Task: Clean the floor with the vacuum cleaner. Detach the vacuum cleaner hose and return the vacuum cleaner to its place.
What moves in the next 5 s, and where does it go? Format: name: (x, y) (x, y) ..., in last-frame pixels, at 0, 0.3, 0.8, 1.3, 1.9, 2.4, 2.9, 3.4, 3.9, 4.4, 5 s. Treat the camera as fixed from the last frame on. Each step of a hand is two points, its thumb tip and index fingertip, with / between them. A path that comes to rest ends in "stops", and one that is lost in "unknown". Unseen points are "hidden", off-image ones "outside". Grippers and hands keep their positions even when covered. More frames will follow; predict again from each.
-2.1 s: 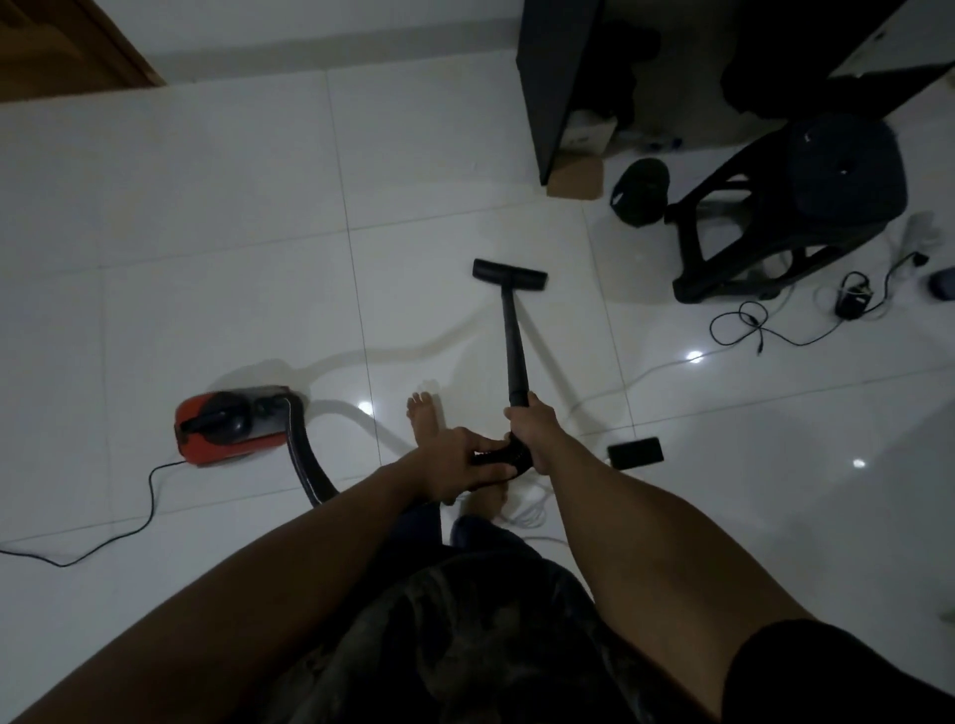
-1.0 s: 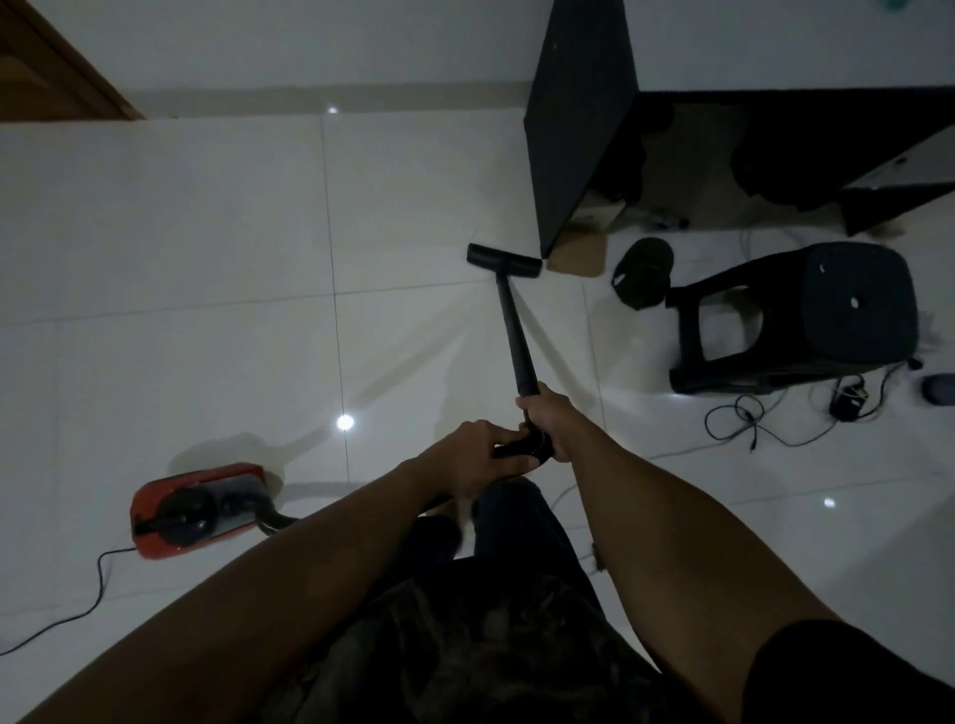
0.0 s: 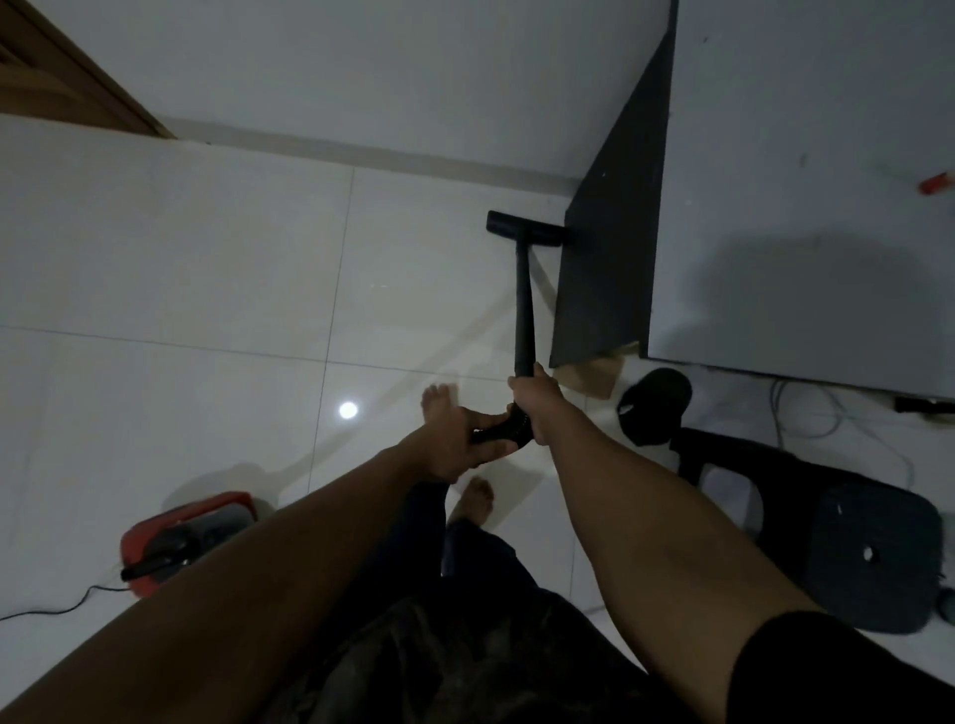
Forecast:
black vacuum wand with hose: (525, 325) (528, 253) (517, 243) (494, 291) (269, 493) outside outside outside (5, 497) outside (54, 482)
left hand: (520, 440)/(516, 413) (511, 355)/(503, 353) (494, 353)/(492, 345) (477, 387)/(480, 355) (248, 579)/(236, 518) outside outside outside (13, 546)/(7, 549) (5, 532)/outside (129, 536)/(109, 533)
right hand: (513, 380)/(523, 363) (513, 315)/(530, 299) (498, 316)/(520, 299) (484, 331)/(491, 328) (278, 457)/(276, 450) outside outside outside (3, 508)/(19, 474) (27, 517)/(46, 492) (87, 522)/(86, 490)

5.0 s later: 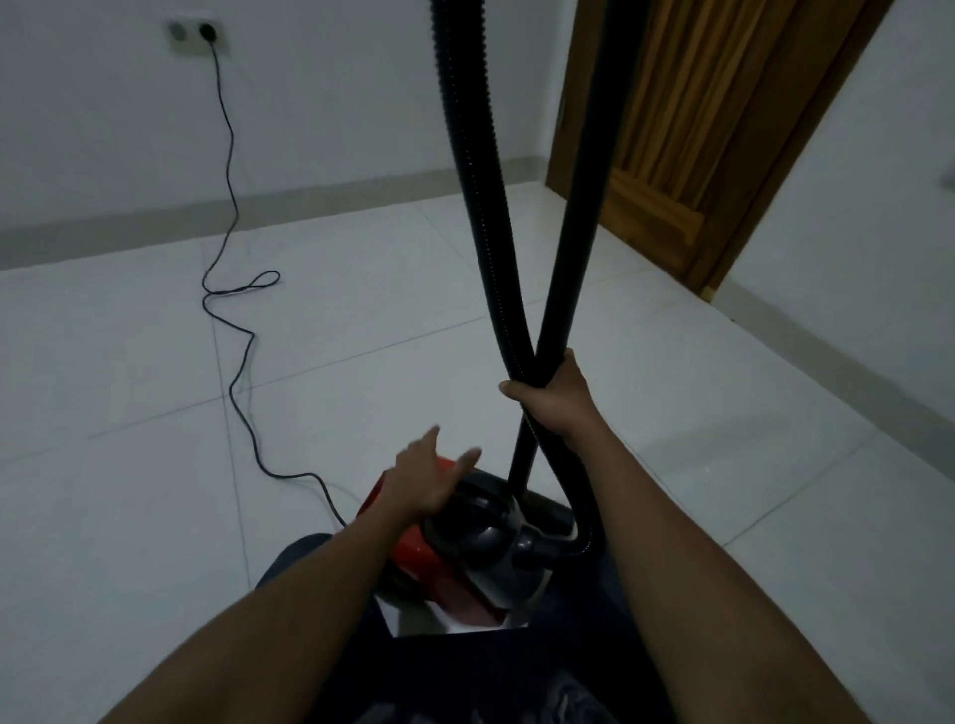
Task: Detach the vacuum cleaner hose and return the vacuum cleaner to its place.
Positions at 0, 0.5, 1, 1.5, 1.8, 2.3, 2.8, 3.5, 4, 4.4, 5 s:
left hand: (481, 447)/(439, 428) (462, 492)/(450, 490) (468, 492)/(464, 488) (459, 489)/(455, 490) (464, 488)/(451, 499) (464, 489)/(406, 437) (478, 489)/(483, 453) (503, 508)/(484, 473) (502, 506)/(482, 472) (499, 505)/(474, 470) (502, 508)/(492, 481)

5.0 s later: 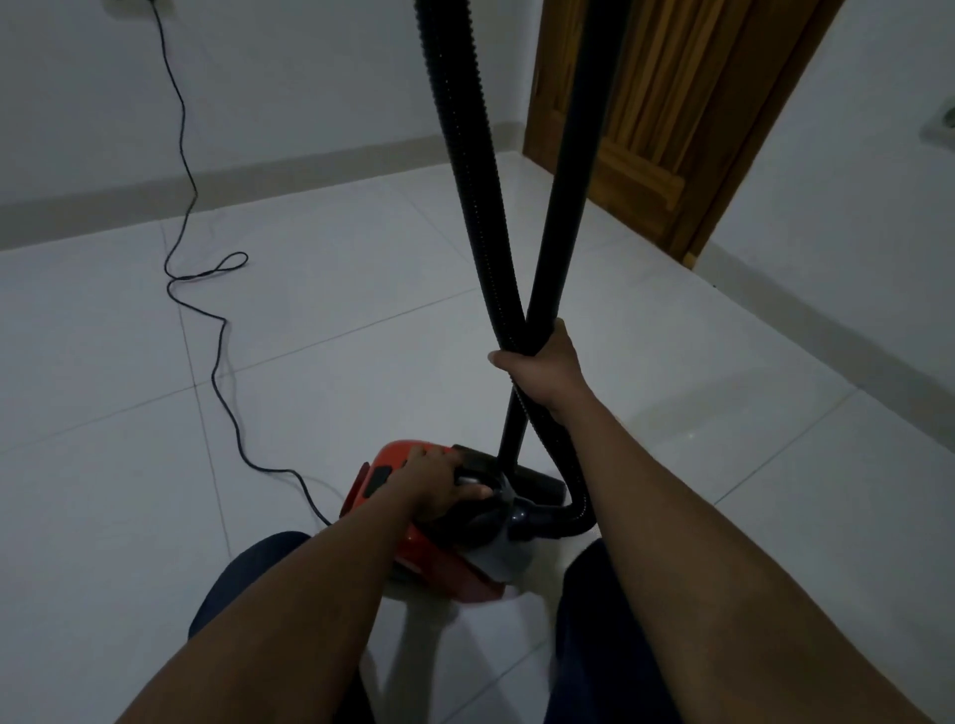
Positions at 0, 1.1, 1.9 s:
red canister vacuum cleaner: (448, 522) (320, 400) (371, 8)
black vacuum wand with hose: (545, 299) outside outside
left hand: (488, 487)/(478, 460) (459, 103)/(386, 212) outside
right hand: (494, 356)/(526, 332) outside outside

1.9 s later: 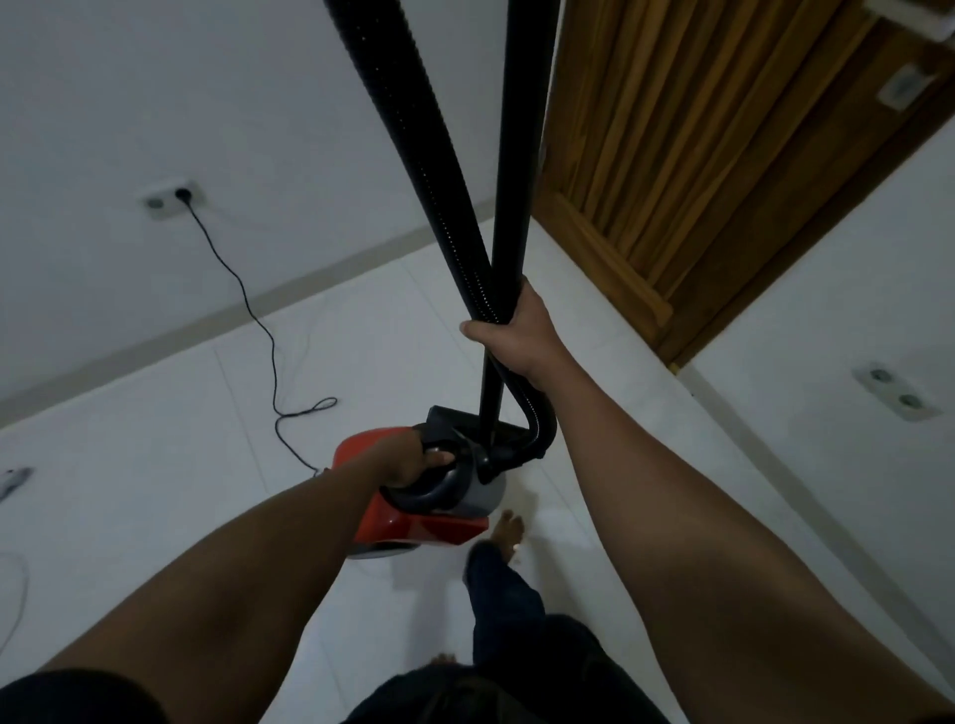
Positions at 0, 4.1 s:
red canister vacuum cleaner: (421, 490) (498, 211)
black vacuum wand with hose: (507, 269) (533, 89)
left hand: (450, 455)/(438, 450) (494, 209)/(490, 205)
right hand: (465, 328)/(488, 288) (524, 114)/(547, 121)

